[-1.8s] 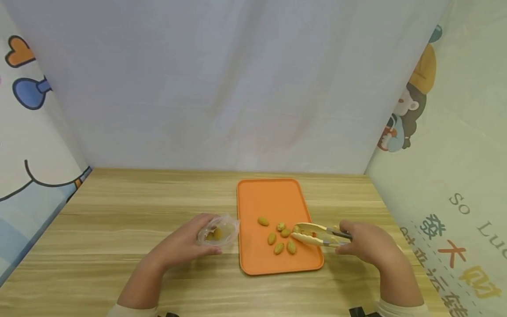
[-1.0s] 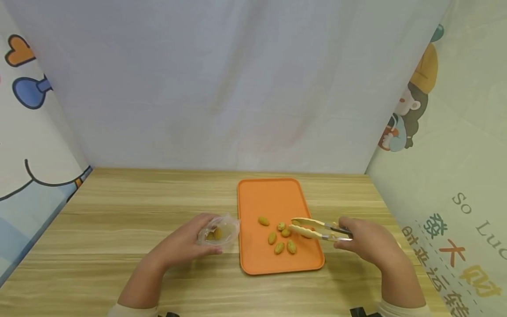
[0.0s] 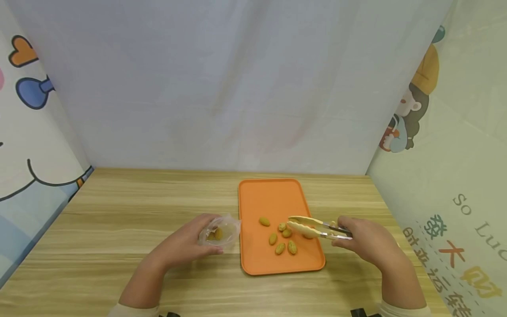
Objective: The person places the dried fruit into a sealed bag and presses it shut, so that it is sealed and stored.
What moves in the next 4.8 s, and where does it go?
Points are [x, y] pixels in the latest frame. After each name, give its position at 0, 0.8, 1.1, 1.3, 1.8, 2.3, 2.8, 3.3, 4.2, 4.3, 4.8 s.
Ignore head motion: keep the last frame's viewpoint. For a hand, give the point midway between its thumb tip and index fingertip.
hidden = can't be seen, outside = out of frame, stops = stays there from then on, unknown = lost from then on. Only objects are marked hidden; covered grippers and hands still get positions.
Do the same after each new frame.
yellow-tipped metal tongs: [320, 228] [318, 227] [317, 226] [316, 226] [314, 225] [306, 224] [301, 224] [294, 226] [276, 230] [275, 230] [264, 234]
yellow-green oval dried fruit: [294, 220] [291, 219] [290, 217] [289, 217] [286, 216] [278, 213] [272, 214] [264, 216] [246, 223] [245, 224] [234, 229]
right hand: [329, 236] [326, 234] [326, 235] [327, 235] [324, 234] [317, 234] [311, 234] [305, 235] [287, 237] [286, 237] [277, 241]

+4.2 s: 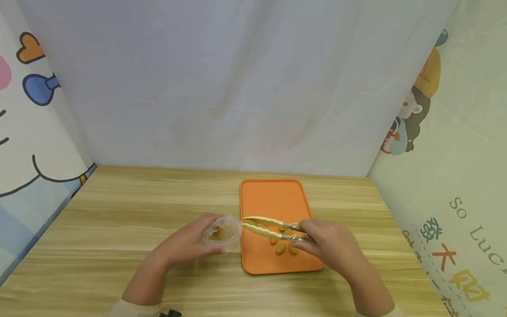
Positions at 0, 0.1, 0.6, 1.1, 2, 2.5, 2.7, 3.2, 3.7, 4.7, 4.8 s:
yellow-tipped metal tongs: [280, 230] [278, 230] [268, 234] [260, 235] [292, 214] [304, 212] [307, 211] [316, 211] [321, 212] [331, 225] [331, 227]
yellow-green oval dried fruit: [250, 222] [248, 223] [238, 228] [232, 229] [219, 234] stops
right hand: [291, 237] [290, 237] [281, 241] [271, 240] [299, 223] [308, 222] [312, 221] [321, 221] [325, 221] [333, 232] [332, 232]

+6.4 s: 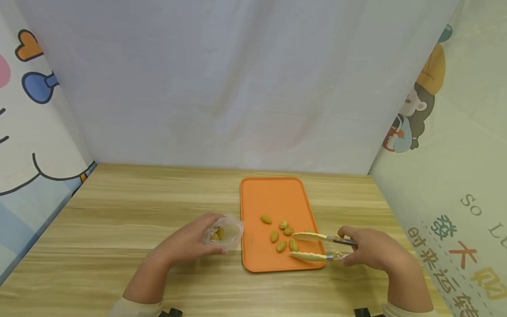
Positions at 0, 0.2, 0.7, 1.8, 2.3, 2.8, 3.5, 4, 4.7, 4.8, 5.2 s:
yellow-tipped metal tongs: [326, 247] [326, 247] [326, 247] [325, 242] [321, 238] [317, 236] [310, 233] [305, 233] [293, 232] [292, 233] [284, 232]
yellow-green oval dried fruit: [294, 246] [294, 246] [294, 245] [293, 238] [288, 232] [283, 229] [275, 226] [273, 226] [260, 225] [259, 225] [252, 225]
right hand: [330, 248] [330, 248] [330, 248] [331, 245] [328, 241] [325, 239] [317, 238] [313, 237] [300, 237] [299, 237] [294, 239]

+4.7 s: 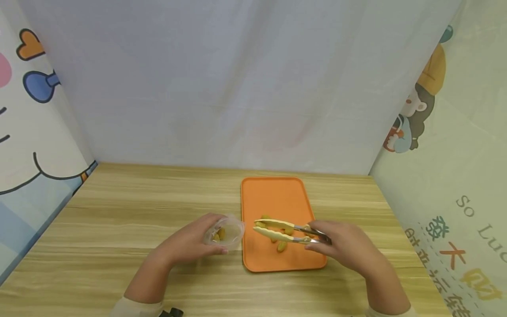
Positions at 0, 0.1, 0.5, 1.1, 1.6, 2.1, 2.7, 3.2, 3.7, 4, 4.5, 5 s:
yellow-tipped metal tongs: [293, 232] [292, 233] [285, 232] [278, 240] [274, 242] [286, 231] [304, 224] [312, 221] [321, 225] [323, 235] [322, 246] [314, 248]
small clear zip bag: [224, 233] [224, 233] [225, 234] [228, 240] [232, 241] [231, 241] [231, 241] [231, 240] [231, 240] [231, 241] [231, 241] [225, 234]
yellow-green oval dried fruit: [221, 233] [221, 234] [221, 234] [226, 240] [228, 241] hidden hidden hidden hidden hidden hidden hidden
yellow-green oval dried fruit: [261, 225] [259, 225] [253, 225] [245, 233] [241, 240] [234, 244] [235, 243] [235, 244] [235, 244] [234, 243] [234, 244] [228, 237]
left hand: [227, 230] [227, 229] [228, 230] [233, 237] [236, 237] [235, 237] [234, 237] [233, 237] [234, 237] [233, 237] [233, 237] [227, 230]
right hand: [301, 237] [300, 237] [294, 239] [289, 246] [286, 248] [295, 239] [310, 228] [317, 227] [325, 235] [325, 240] [331, 252] [320, 251]

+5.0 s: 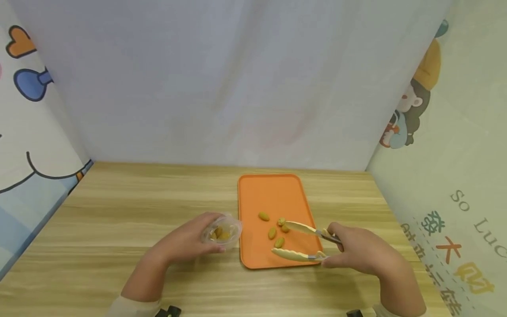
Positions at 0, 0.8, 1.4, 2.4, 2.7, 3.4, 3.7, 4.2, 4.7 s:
yellow-tipped metal tongs: [311, 244] [310, 247] [308, 248] [310, 241] [308, 237] [302, 234] [298, 232] [281, 229] [269, 230]
yellow-green oval dried fruit: [279, 243] [279, 243] [280, 241] [278, 232] [277, 228] [269, 221] [264, 219] [247, 216] [235, 220]
right hand: [317, 247] [319, 250] [317, 251] [319, 246] [318, 244] [313, 242] [311, 241] [293, 237] [282, 240]

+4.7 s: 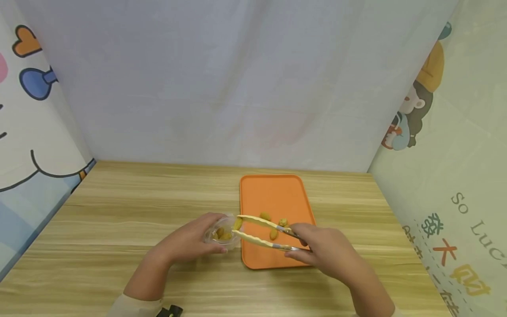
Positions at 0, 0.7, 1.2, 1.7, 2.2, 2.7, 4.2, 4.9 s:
yellow-tipped metal tongs: [273, 235] [273, 243] [271, 244] [286, 233] [311, 224] [324, 229] [349, 242] [349, 241]
yellow-green oval dried fruit: [238, 225] [236, 232] [235, 234] [229, 237] hidden hidden hidden hidden
right hand: [287, 245] [287, 252] [285, 252] [295, 242] [317, 234] [328, 236] [352, 243] [355, 245]

